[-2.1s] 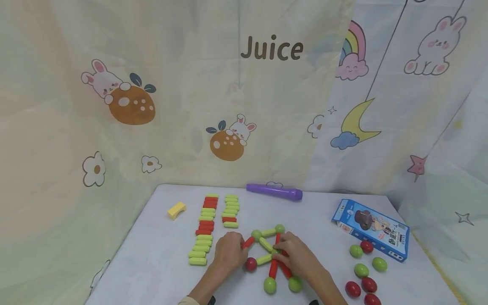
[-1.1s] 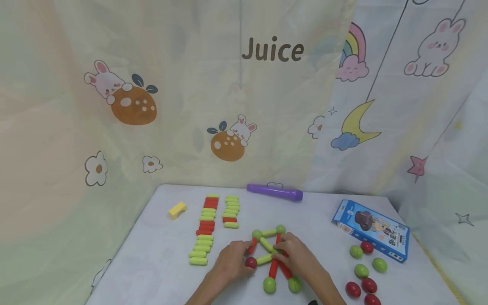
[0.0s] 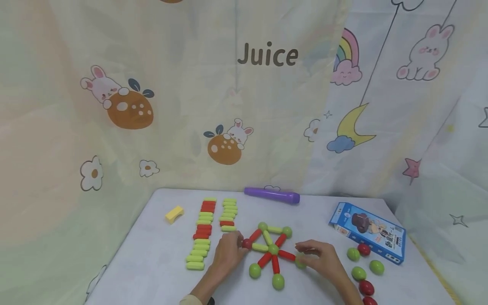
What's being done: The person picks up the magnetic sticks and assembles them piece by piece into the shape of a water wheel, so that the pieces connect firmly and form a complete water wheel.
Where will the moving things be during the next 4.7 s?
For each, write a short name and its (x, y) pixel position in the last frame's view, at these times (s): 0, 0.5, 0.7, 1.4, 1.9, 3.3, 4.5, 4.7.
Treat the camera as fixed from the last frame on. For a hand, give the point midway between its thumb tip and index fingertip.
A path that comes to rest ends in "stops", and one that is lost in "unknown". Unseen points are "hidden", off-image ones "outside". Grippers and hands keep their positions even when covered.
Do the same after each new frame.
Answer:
red magnetic stick: (255, 236) (255, 235) (254, 235) (255, 236) (255, 234) (267, 225) stops
green magnetic stick: (228, 229) (228, 229) (231, 229) (244, 254) (248, 254) (252, 236) stops
red magnetic stick: (226, 224) (226, 224) (226, 224) (226, 224) (226, 224) (226, 224) (239, 250) (242, 254)
left hand: (247, 248) (230, 237) (231, 235) (244, 265) (253, 256) (252, 246) (241, 256) (245, 260)

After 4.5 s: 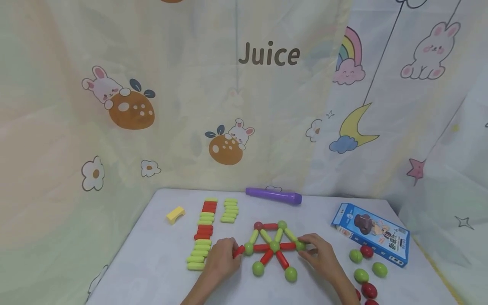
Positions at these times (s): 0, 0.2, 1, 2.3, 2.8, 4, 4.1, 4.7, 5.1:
red magnetic stick: (270, 226) (271, 227) (273, 227) (289, 231) stops
green magnetic stick: (254, 237) (254, 238) (254, 235) (269, 226) stops
red magnetic stick: (239, 251) (243, 254) (251, 258) (255, 239) stops
green magnetic stick: (227, 220) (227, 220) (227, 220) (227, 220) (231, 220) (249, 260) (251, 259) (254, 257) (257, 258)
left hand: (242, 256) (246, 261) (253, 260) (250, 253) (231, 229) (251, 266) (253, 268) (260, 267) (264, 268)
right hand: (300, 248) (300, 248) (300, 253) (300, 267) (305, 256) (297, 267) stops

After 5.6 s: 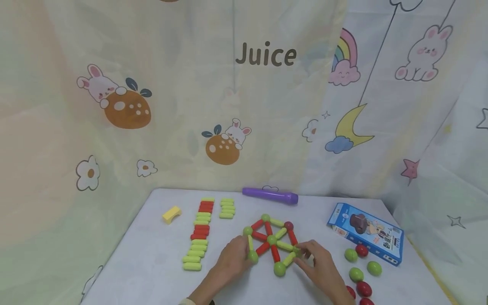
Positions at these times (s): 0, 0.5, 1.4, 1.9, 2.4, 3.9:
green magnetic stick: (277, 222) (286, 223) (288, 227) stops
red magnetic stick: (258, 225) (266, 219) stops
green magnetic stick: (250, 243) (253, 232) stops
green magnetic stick: (226, 216) (226, 216) (234, 224) (245, 242) hidden (257, 256)
left hand: (252, 259) (240, 230) (235, 224) (248, 245) (260, 260) (259, 258)

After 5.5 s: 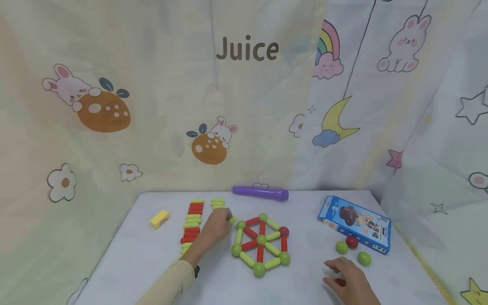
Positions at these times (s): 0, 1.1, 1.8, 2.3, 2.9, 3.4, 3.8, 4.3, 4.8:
green magnetic stick: (232, 219) (262, 232) (261, 231) (261, 233) (262, 233) (262, 234) (261, 234) hidden hidden
green magnetic stick: (218, 207) (218, 207) (218, 207) (218, 207) (219, 211) (221, 215) (234, 223) (255, 235) (261, 234)
red magnetic ball: (339, 284) (340, 283) (271, 225) (262, 224) stops
left hand: (232, 223) (266, 236) (260, 245) (257, 247) (228, 215) (218, 218) (234, 227) (258, 240) (266, 240)
right hand: (325, 277) (336, 287) (273, 228) (261, 225) (280, 247) (280, 255) stops

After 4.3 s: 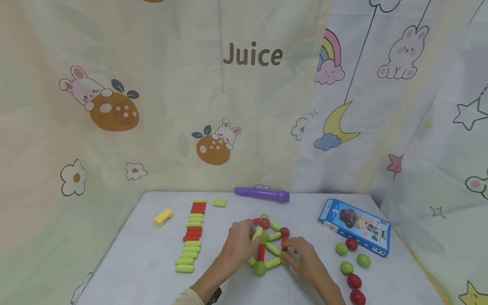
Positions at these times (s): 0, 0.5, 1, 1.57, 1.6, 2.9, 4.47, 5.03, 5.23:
green magnetic stick: (220, 204) (220, 204) (220, 204) (220, 204) (220, 204) hidden (261, 259) stops
red magnetic ball: (358, 297) (358, 297) (358, 297) (358, 297) (358, 297) (358, 297) hidden hidden (283, 259)
left hand: (260, 239) (267, 239) (266, 241) (203, 268) (201, 269) (220, 218) (265, 265) stops

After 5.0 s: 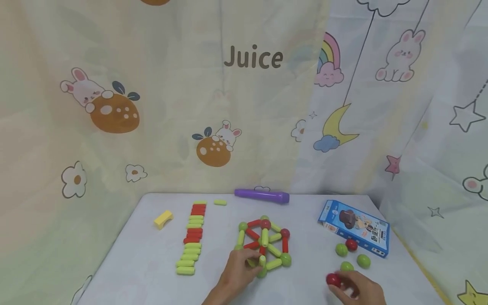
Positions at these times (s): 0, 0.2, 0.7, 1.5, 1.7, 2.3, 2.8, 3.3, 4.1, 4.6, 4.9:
green magnetic stick: (220, 202) (220, 202) (220, 202) (220, 202) (220, 202) (220, 202) (222, 205) (223, 207) (247, 227) (251, 229) (254, 228)
red magnetic ball: hidden (285, 260) (265, 252) stops
left hand: (266, 267) (267, 267) (266, 267) (267, 267) (267, 267) (268, 266) (232, 212) (219, 208) (250, 230) (256, 232) (256, 230)

